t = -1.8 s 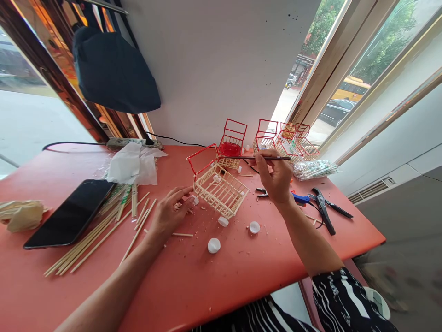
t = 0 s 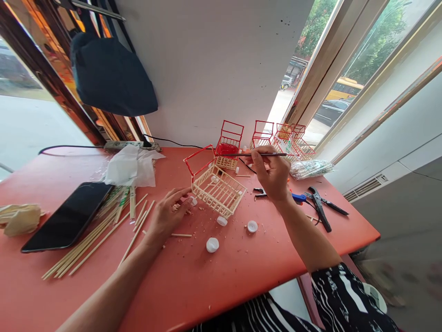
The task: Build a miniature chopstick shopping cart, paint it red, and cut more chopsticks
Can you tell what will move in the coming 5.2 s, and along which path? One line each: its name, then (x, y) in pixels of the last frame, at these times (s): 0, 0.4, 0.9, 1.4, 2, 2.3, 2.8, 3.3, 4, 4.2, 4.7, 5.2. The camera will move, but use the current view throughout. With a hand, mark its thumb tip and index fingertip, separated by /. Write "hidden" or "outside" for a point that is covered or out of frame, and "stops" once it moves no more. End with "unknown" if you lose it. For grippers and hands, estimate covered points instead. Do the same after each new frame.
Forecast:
thin dark paintbrush: (251, 155) (251, 154) (278, 156) (237, 165) (232, 162) (238, 159) (238, 165) (240, 161) (244, 158) (246, 156) (244, 160) (263, 139)
right hand: (255, 152)/(250, 156) (254, 152)/(252, 156) (276, 152)/(273, 158) (244, 153)/(244, 160) (239, 150)/(239, 158) (245, 147)/(245, 154) (244, 156)/(244, 161) (245, 153)/(245, 158) (249, 150)/(248, 155) (251, 150)/(250, 154) (246, 156)/(244, 161) (261, 134)/(260, 140)

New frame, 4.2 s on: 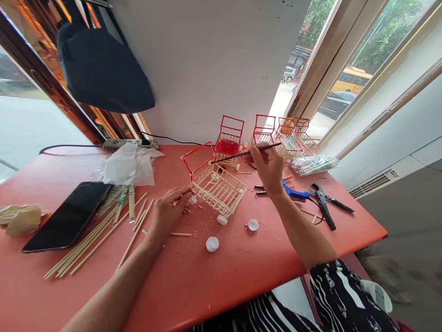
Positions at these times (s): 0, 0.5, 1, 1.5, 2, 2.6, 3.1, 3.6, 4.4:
thin dark paintbrush: (246, 153) (243, 157) (264, 134) (245, 137) (243, 140) (259, 139) (239, 168) (246, 162) (243, 177)
right hand: (251, 146)/(249, 151) (245, 153)/(243, 158) (261, 129)/(260, 135) (245, 132)/(244, 136) (246, 139)/(243, 140) (263, 140)/(259, 140) (247, 166)/(245, 169) (252, 160)/(251, 161) (245, 179)/(238, 179)

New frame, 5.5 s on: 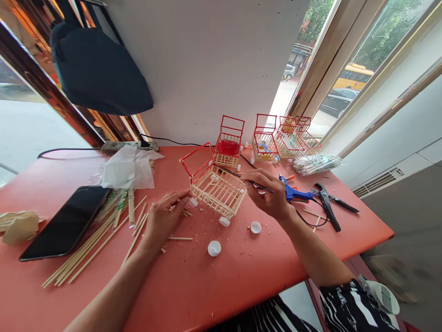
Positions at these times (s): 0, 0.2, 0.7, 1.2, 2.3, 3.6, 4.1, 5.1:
thin dark paintbrush: (246, 180) (247, 179) (242, 185) (240, 188) (238, 186) hidden (248, 160) (251, 165)
right hand: (248, 183)/(241, 183) (248, 182)/(241, 182) (246, 187)/(238, 189) (244, 192)/(236, 194) (244, 186)/(239, 186) unknown

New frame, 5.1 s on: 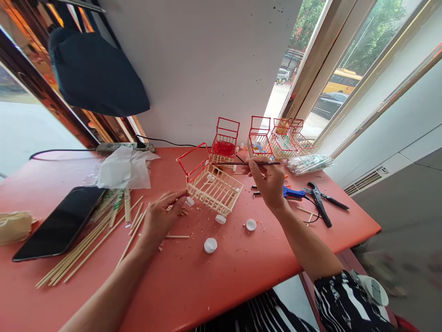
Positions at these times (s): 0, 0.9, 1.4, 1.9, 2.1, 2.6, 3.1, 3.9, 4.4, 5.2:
thin dark paintbrush: (245, 163) (250, 168) (239, 164) (240, 162) (240, 162) (238, 165) (239, 167) (233, 176) (231, 178) (229, 182)
right hand: (250, 162)/(246, 164) (254, 167)/(249, 171) (243, 164)/(235, 168) (244, 161)/(239, 164) (244, 161)/(240, 164) (242, 165)/(235, 168) (243, 166)/(238, 170) (236, 175)/(232, 176) (237, 177)/(233, 179) (234, 181)/(229, 184)

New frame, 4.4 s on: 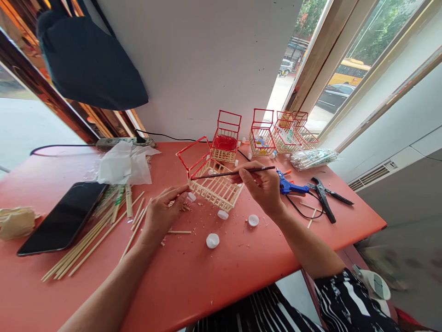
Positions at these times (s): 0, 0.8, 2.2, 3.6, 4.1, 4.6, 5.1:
thin dark paintbrush: (233, 173) (232, 177) (233, 179) (235, 182) (235, 181) (245, 185) (249, 188)
right hand: (239, 172)/(235, 174) (237, 176)/(231, 179) (237, 178)/(230, 181) (241, 182)/(233, 185) (240, 180)/(233, 185) (248, 183)/(243, 189) (254, 186)/(248, 193)

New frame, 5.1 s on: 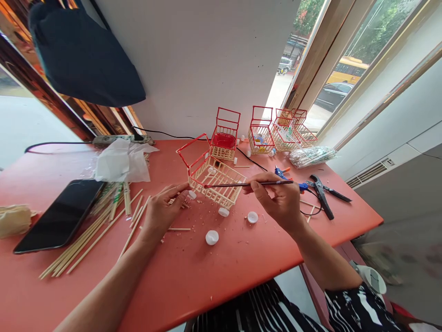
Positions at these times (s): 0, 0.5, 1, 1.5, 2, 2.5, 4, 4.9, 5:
thin dark paintbrush: (249, 184) (249, 184) (269, 138) (239, 134) (240, 134) (244, 135) (255, 158) (266, 163) (267, 161)
right hand: (253, 182)/(247, 189) (254, 181)/(248, 187) (266, 137)/(262, 140) (239, 133)/(237, 135) (243, 134)/(238, 135) (246, 135)/(240, 137) (257, 154)/(255, 158) (267, 160)/(264, 164) (266, 158)/(263, 163)

